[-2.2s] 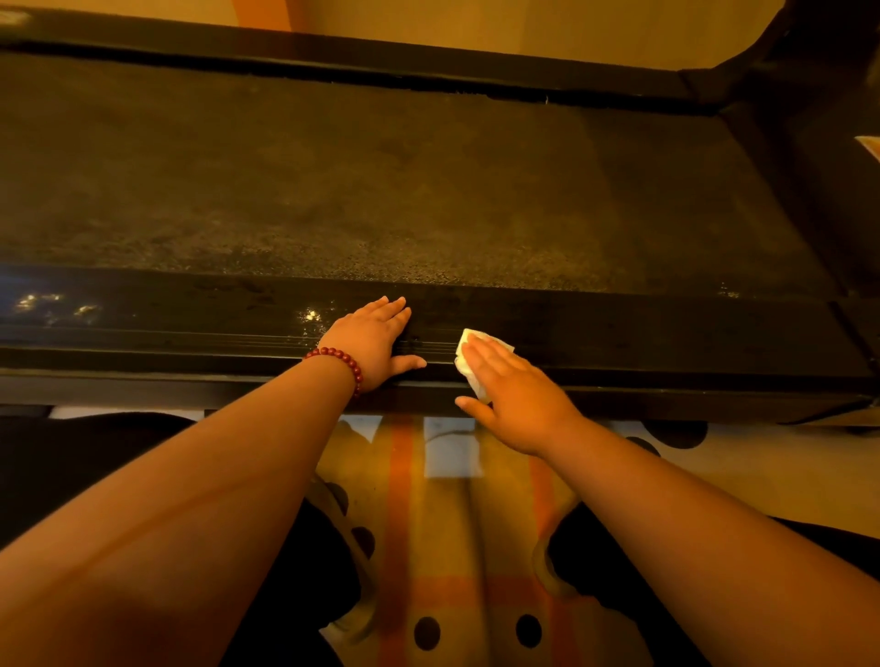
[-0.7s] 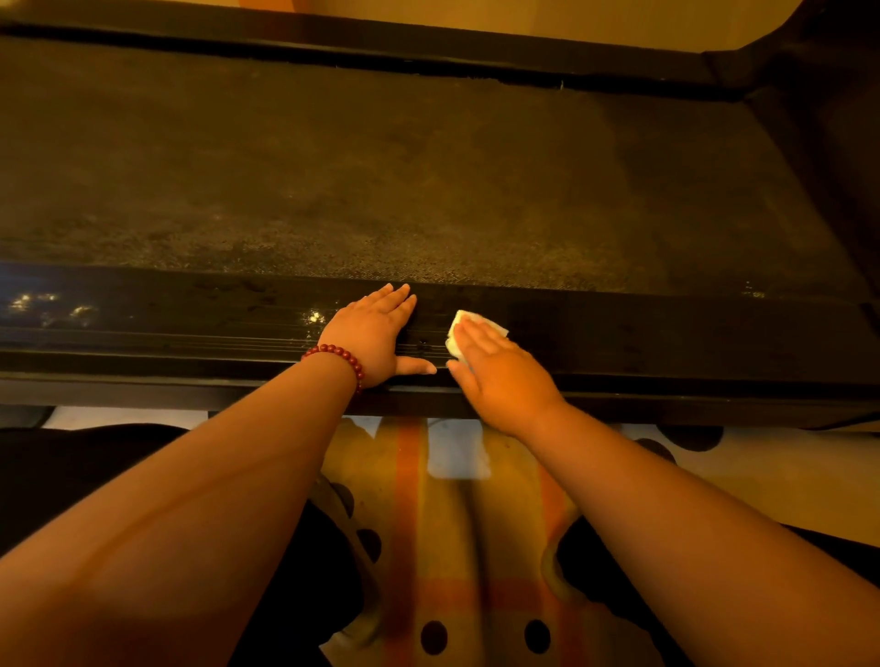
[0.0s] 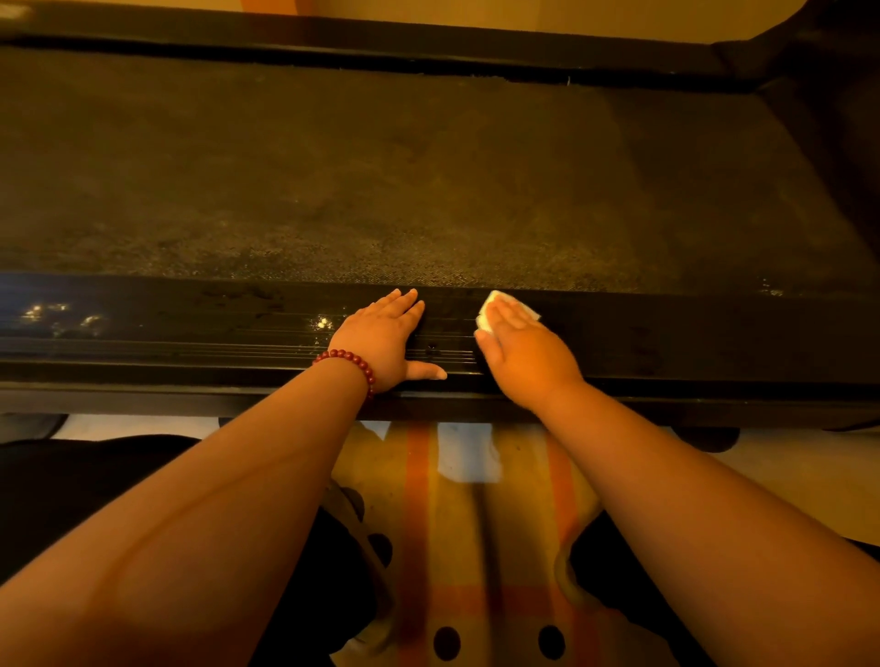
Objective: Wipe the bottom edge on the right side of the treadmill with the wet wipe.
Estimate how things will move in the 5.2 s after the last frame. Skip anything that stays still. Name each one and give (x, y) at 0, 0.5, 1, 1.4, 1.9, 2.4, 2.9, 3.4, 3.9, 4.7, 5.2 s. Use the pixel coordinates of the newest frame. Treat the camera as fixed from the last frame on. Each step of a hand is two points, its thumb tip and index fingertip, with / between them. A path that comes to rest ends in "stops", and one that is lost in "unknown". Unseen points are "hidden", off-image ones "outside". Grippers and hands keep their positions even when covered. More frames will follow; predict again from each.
folded white wet wipe: (502, 311) (494, 307) (517, 291) (522, 296) (494, 294) (448, 300) (472, 295) (488, 292) (464, 306) (452, 328) (476, 339)
left hand: (448, 370)/(424, 293) (448, 370)/(425, 291) (449, 368)/(425, 289) (449, 367)/(426, 289) (438, 366)/(416, 289) (424, 365)/(407, 287) (411, 369)/(401, 288) (412, 371)/(401, 287) (414, 372)/(402, 289) (413, 372)/(407, 300) (412, 370)/(407, 305)
right hand: (478, 328)/(491, 297) (479, 325)/(485, 295) (495, 304)/(508, 279) (500, 309)/(513, 284) (476, 304)/(479, 283) (437, 314)/(436, 286) (460, 309)/(464, 282) (474, 303)/(473, 279) (450, 320)/(451, 293) (427, 349)/(440, 311) (455, 363)/(467, 321)

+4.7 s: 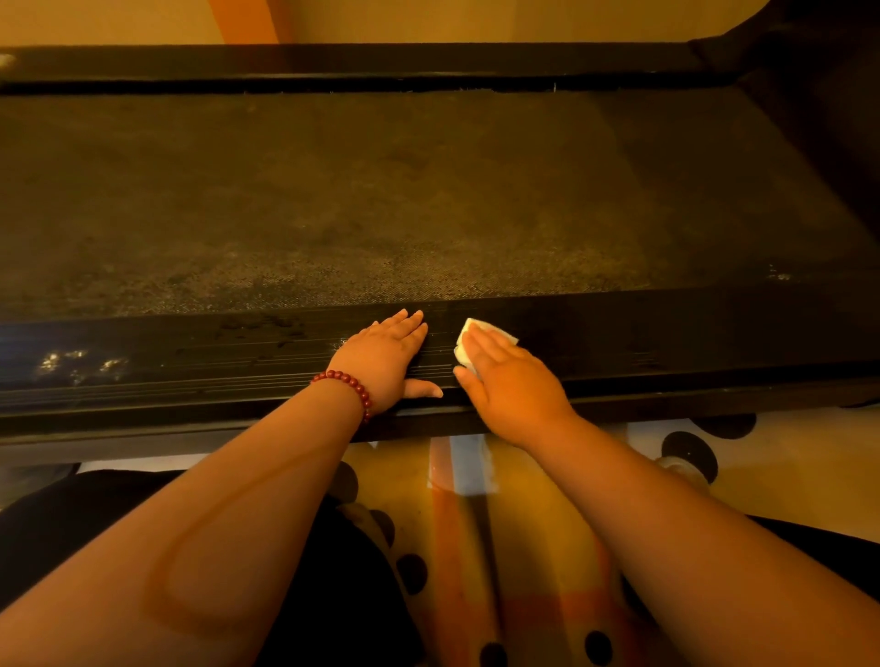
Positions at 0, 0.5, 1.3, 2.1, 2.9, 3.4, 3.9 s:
folded white wet wipe: (478, 340) (504, 349) (507, 365) (505, 372) (478, 363) (491, 343) (455, 339)
left hand: (444, 388)/(429, 316) (443, 385)/(429, 321) (443, 387)/(430, 325) (424, 387)/(413, 326) (399, 389)/(389, 331) (400, 388)/(389, 325) (401, 388)/(385, 316)
right hand: (457, 363)/(464, 324) (486, 375)/(492, 332) (489, 392)/(496, 348) (478, 398)/(491, 355) (460, 382)/(465, 348) (469, 358)/(481, 327) (431, 357)/(447, 326)

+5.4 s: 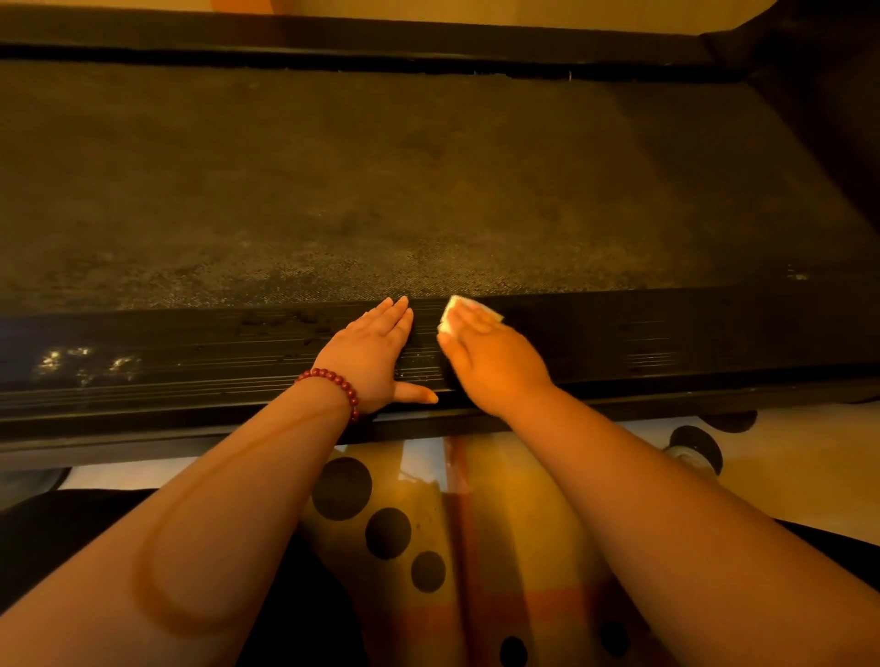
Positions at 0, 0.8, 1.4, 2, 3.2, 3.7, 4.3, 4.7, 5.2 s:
folded white wet wipe: (465, 315) (458, 311) (472, 308) (425, 314) (434, 337) (461, 337) (463, 353) (464, 362) (417, 378)
left hand: (442, 392)/(415, 298) (440, 391)/(415, 296) (405, 388)/(380, 296) (401, 389)/(377, 299) (402, 388)/(378, 304) (392, 391)/(372, 310) (389, 393)/(369, 314) (378, 396)/(361, 320) (362, 395)/(340, 322)
right hand: (444, 331)/(452, 303) (443, 327)/(445, 301) (453, 319)/(462, 297) (416, 328)/(414, 301) (428, 354)/(420, 322) (461, 357)/(455, 320) (456, 369)/(454, 332) (453, 380)/(455, 343) (409, 398)/(406, 358)

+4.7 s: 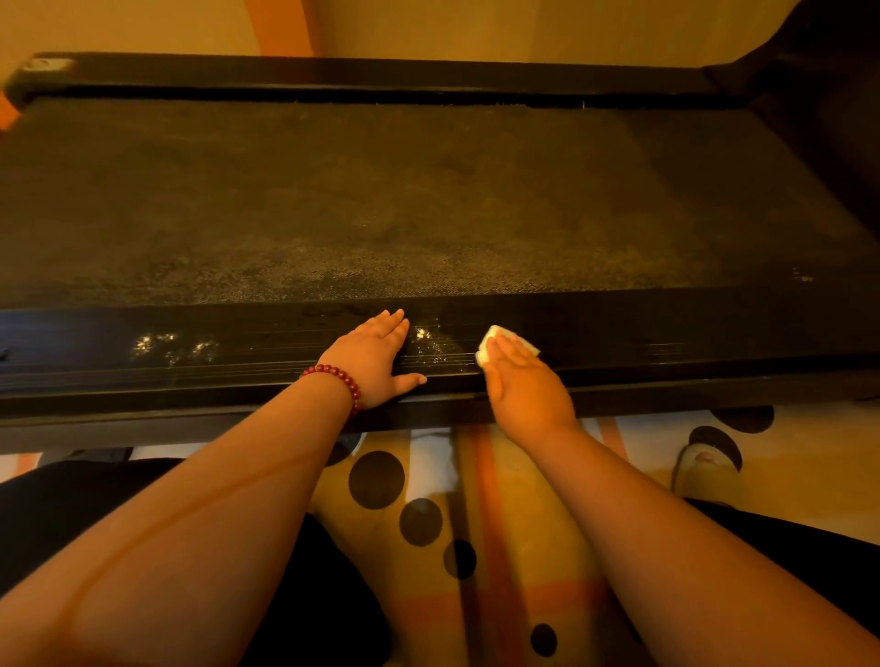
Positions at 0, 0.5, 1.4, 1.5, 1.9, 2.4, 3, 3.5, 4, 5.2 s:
folded white wet wipe: (500, 345) (460, 358) (481, 336) (494, 325) (492, 321) (457, 320) (483, 304) (455, 294) (437, 312) (413, 335)
left hand: (427, 373)/(409, 310) (412, 372)/(391, 311) (412, 373)/(388, 304) (413, 374)/(386, 302) (417, 375)/(389, 299) (418, 376)/(390, 296) (420, 375)/(390, 294) (422, 374)/(392, 293) (420, 374)/(392, 294) (391, 375)/(368, 307)
right hand: (492, 360)/(491, 330) (454, 374)/(449, 342) (479, 354)/(468, 324) (487, 342)/(485, 314) (484, 336)/(485, 306) (452, 337)/(447, 308) (473, 313)/(471, 301) (443, 302)/(441, 286) (432, 324)/(423, 300) (406, 354)/(396, 323)

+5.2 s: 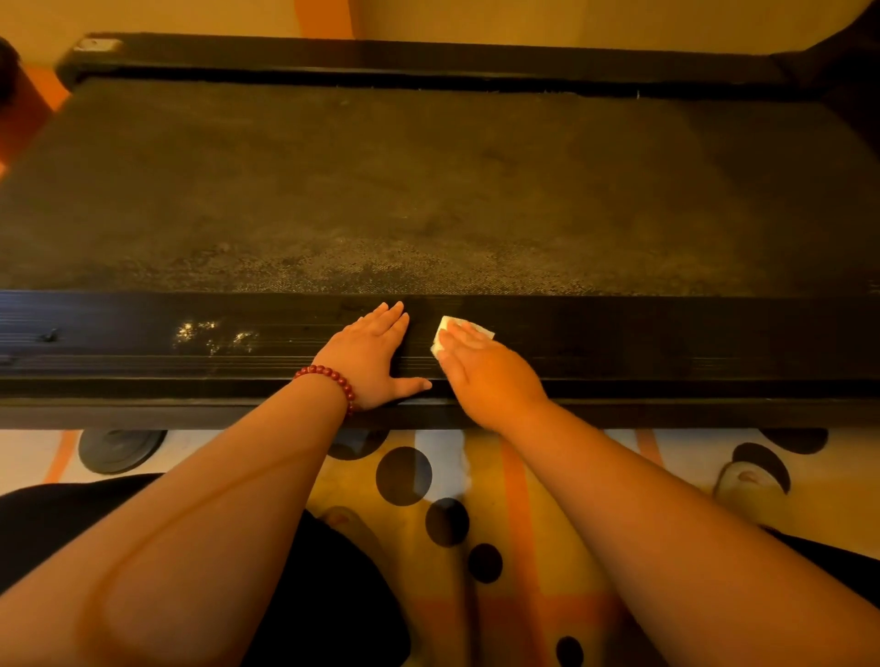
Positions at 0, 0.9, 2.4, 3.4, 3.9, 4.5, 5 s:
folded white wet wipe: (457, 336) (468, 361) (459, 353) (472, 334) (468, 315) (440, 315) (468, 301)
left hand: (433, 378)/(410, 304) (424, 379)/(406, 308) (388, 375)/(383, 309) (402, 383)/(392, 302) (404, 382)/(394, 298) stops
right hand: (450, 356)/(439, 322) (466, 378)/(456, 342) (429, 371)/(449, 342) (463, 353)/(465, 319) (448, 323)/(458, 301) (425, 329)/(431, 304) (450, 308)/(459, 289)

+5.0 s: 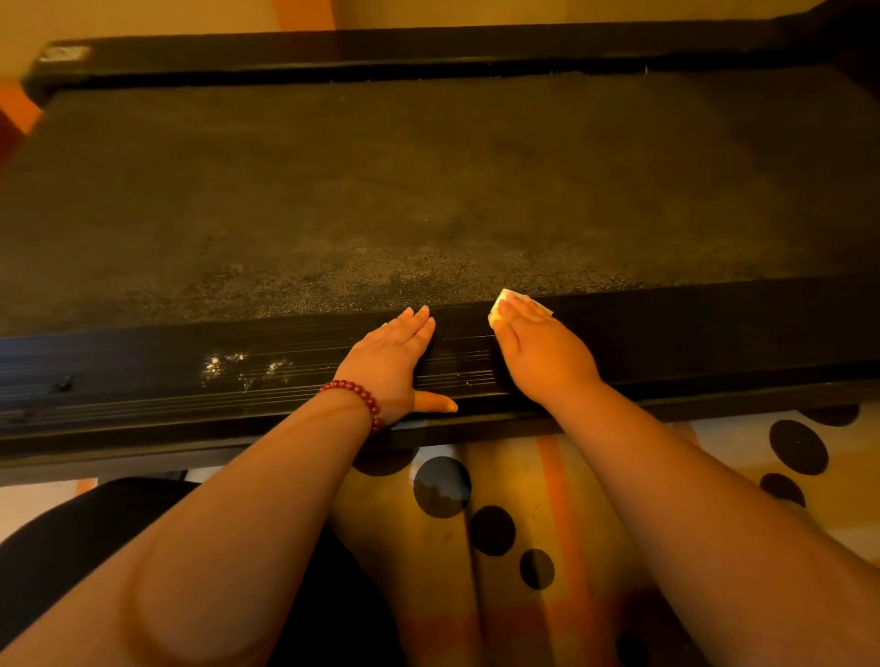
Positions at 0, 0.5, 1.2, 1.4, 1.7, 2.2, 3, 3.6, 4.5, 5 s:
folded white wet wipe: (514, 308) (502, 322) (509, 354) (461, 378) (497, 365) (443, 389) (424, 393) (485, 346) (445, 340) (441, 340)
left hand: (460, 399)/(437, 306) (459, 400)/(435, 309) (425, 398)/(396, 325) (423, 398)/(395, 327) (405, 402)/(383, 334) (403, 401)/(382, 336) (395, 404)/(373, 331) (404, 404)/(378, 321) (410, 400)/(380, 311) (409, 400)/(379, 310)
right hand: (498, 317)/(500, 295) (483, 334)/(489, 307) (499, 381)/(497, 339) (447, 399)/(445, 360) (479, 387)/(483, 349) (430, 417)/(425, 370) (409, 426)/(408, 373) (458, 364)/(473, 328) (431, 363)/(427, 337) (436, 362)/(428, 324)

